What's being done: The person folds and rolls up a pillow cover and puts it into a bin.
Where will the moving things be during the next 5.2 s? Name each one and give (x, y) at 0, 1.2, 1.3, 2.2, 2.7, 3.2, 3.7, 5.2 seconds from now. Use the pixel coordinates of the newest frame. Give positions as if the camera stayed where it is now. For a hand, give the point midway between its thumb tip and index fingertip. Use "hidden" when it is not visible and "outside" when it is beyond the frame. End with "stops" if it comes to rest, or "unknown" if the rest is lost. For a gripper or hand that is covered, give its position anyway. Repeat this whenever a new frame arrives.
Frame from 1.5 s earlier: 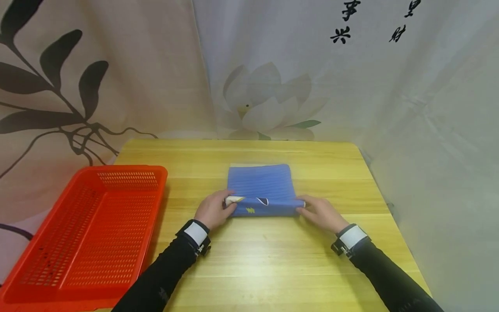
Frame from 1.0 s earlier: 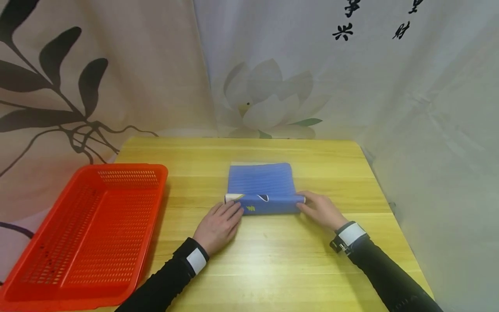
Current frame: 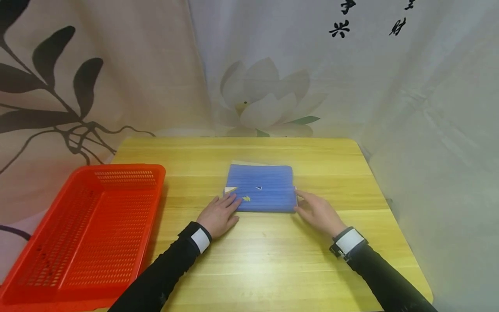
left hand: (237, 209) (235, 204) (235, 203) (231, 203) (231, 201) (231, 196) (227, 186) (229, 187)
right hand: (291, 200) (283, 206) (282, 205) (285, 197) (286, 201) (286, 196) (286, 186) (278, 203)

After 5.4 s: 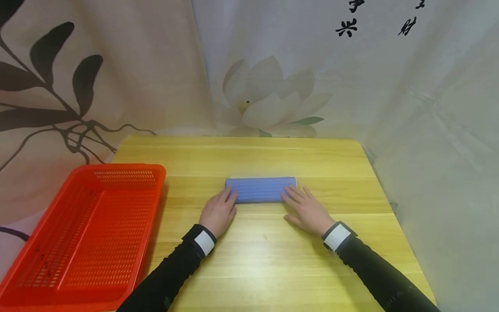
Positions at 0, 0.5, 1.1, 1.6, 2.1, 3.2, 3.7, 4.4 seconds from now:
blue pillow cover: (260, 190) (262, 187) (266, 184) (265, 183) (265, 182) (266, 181) (267, 179) (253, 176)
left hand: (233, 199) (235, 194) (241, 187) (241, 186) (245, 184) (266, 188) (264, 185) (247, 178)
right hand: (279, 206) (281, 203) (281, 202) (281, 193) (281, 190) (285, 190) (290, 198) (284, 219)

